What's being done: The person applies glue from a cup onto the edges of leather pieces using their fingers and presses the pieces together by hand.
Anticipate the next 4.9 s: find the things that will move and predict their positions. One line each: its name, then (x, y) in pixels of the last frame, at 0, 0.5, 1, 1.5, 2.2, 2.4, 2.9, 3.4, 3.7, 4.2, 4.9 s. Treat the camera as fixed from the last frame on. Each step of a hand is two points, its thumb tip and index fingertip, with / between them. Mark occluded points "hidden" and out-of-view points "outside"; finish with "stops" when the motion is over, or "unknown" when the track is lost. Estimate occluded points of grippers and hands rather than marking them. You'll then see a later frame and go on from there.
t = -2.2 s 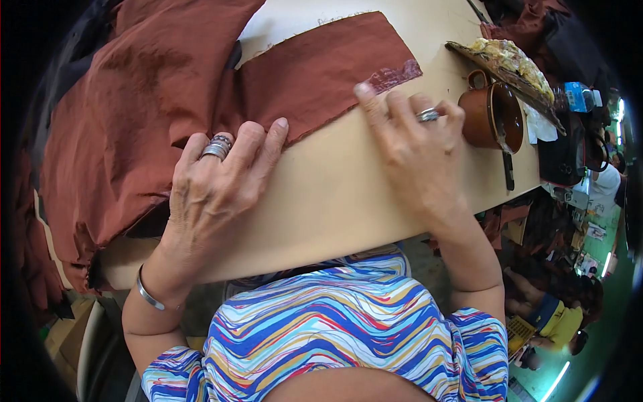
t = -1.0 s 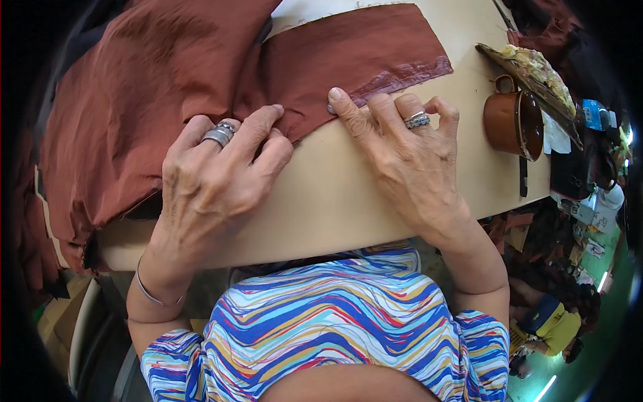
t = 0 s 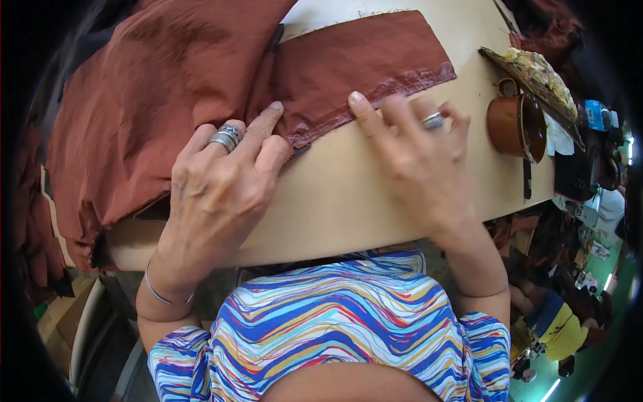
rust-brown garment piece with dark lining: (191, 106) (191, 106) (140, 104) (104, 124) hidden hidden hidden hidden hidden hidden hidden
left hand: (253, 161)/(266, 149) (252, 163)/(264, 148) (259, 159)/(265, 145) (134, 218)/(107, 174) unknown
right hand: (394, 138)/(354, 100) (455, 106)/(443, 71) (484, 80)/(476, 42) (422, 84)/outside unknown

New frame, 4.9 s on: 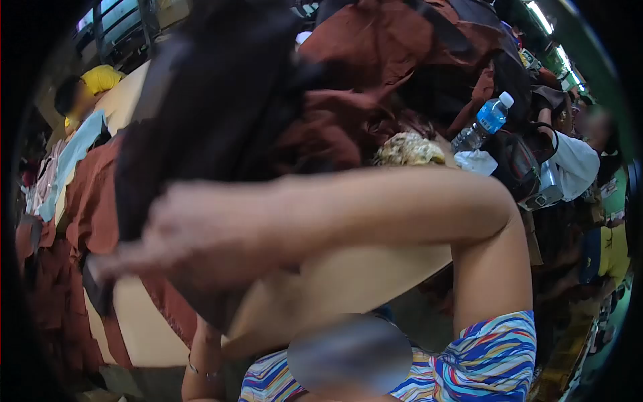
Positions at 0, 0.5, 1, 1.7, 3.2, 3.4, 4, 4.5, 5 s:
rust-brown garment piece with dark lining: (246, 111) (206, 245) (197, 255) (189, 278) (211, 265) (214, 266) (210, 265) (210, 283) (204, 282)
black thread snips: (451, 223) (451, 223) (451, 223) (451, 223) (347, 244) (334, 232) (457, 220) (449, 223) (449, 223)
left hand: (231, 278)/(199, 237) (143, 338)/(134, 303) (119, 343)/(121, 325) (84, 296)/(79, 286) (295, 247)/(318, 216) (299, 249)/(324, 211) (290, 241)/(297, 222) (310, 260)/(326, 245) (173, 273)/(169, 237)
right hand: (198, 289)/(138, 274) (306, 200)/(307, 141) (293, 217)/(271, 172) (290, 195)/(250, 166) (341, 246)/(349, 203) (326, 232)/(340, 190) (454, 217)/(466, 206) (336, 253)/(333, 207) (303, 133)/(276, 75)

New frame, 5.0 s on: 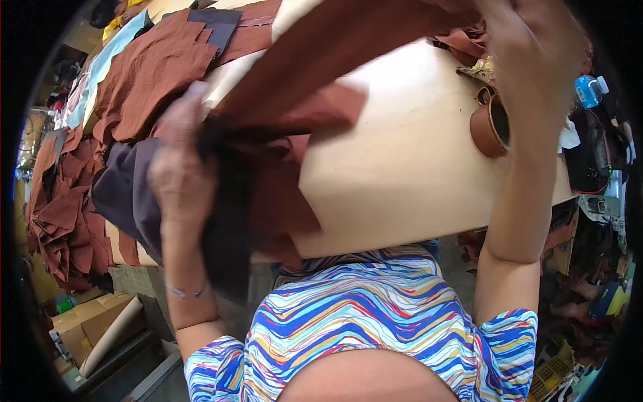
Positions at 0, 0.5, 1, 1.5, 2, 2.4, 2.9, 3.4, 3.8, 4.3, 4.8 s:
rust-brown garment piece with dark lining: (236, 141) (220, 145) (222, 147) (228, 141) (231, 141) (249, 126) stops
left hand: (200, 143)/(202, 89) (265, 186)/(286, 151) (267, 189)/(279, 163) (282, 183)/(295, 157) (279, 182)/(295, 163) (292, 181)/(311, 161) (288, 175)/(302, 159) (284, 178)/(294, 164) (287, 177)/(296, 164) (285, 176)/(297, 161) (288, 179)/(301, 159)

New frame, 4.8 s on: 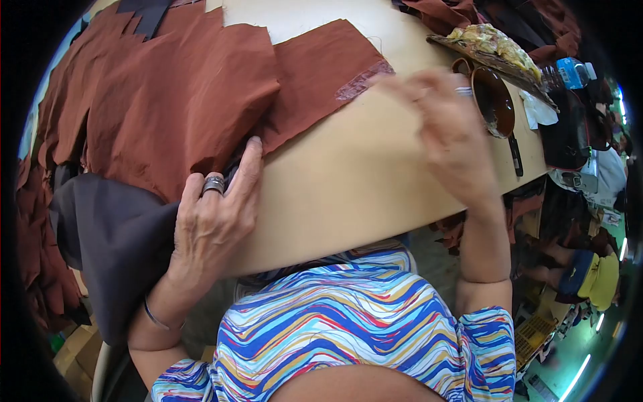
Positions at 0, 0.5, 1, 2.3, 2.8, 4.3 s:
left hand: (228, 185)/(241, 158) (231, 174)/(240, 157) (230, 176)/(243, 153) (234, 179)/(237, 165) (237, 182)/(245, 159) (215, 193)/(211, 173)
right hand: (421, 119)/(384, 79) (476, 142)/(492, 106) (495, 158)/(511, 145) (335, 148)/(314, 114) (325, 146)/(301, 111) (289, 172)/(260, 146)

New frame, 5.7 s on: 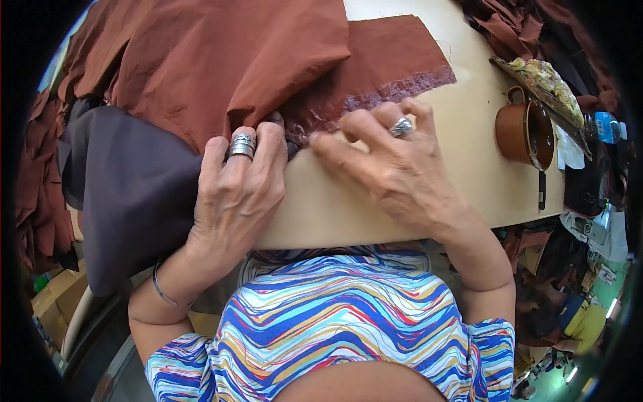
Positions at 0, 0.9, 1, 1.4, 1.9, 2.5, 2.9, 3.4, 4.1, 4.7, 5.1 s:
rust-brown garment piece with dark lining: (91, 53) (91, 53) (91, 53) (91, 53) (91, 53) (91, 53) (113, 16) hidden hidden hidden hidden
rust-brown garment piece with dark lining: (211, 85) (161, 108) (199, 23) (187, 39) (209, 90) (211, 88) (211, 77) (234, 87) (231, 97) (238, 109) (229, 101)
rust-brown garment piece with dark lining: hidden (57, 159) (57, 159) (57, 159) (57, 159) (57, 159) (60, 119) hidden hidden hidden hidden
left hand: (262, 153)/(260, 139) (318, 152)/(322, 126) (279, 110)/(282, 82) unknown

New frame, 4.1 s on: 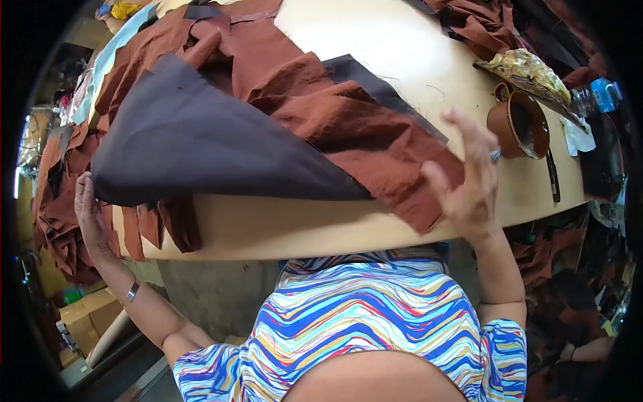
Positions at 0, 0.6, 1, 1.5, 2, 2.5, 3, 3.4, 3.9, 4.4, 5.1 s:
rust-brown garment piece with dark lining: (261, 136) (263, 147) (253, 142) (249, 122) (250, 125) (180, 114) (218, 137) (227, 131) stops
black thread snips: (554, 177) (554, 177) (554, 177) (554, 177) (554, 177) (554, 177) (554, 177) (554, 177) (554, 177) (579, 185) (440, 85)
left hand: (88, 182)/(93, 175) (316, 229)/(306, 216) (367, 151)/(375, 118) (153, 162)/(165, 112) (321, 107)/(309, 88) (95, 118)/(80, 98) (265, 155)/(279, 130) (275, 154)/(287, 135) (285, 155)/(293, 137) (281, 160)/(287, 142) (287, 159)/(293, 139)
right hand: (427, 166)/(445, 107) (478, 143)/(455, 83) (506, 99)/outside unknown

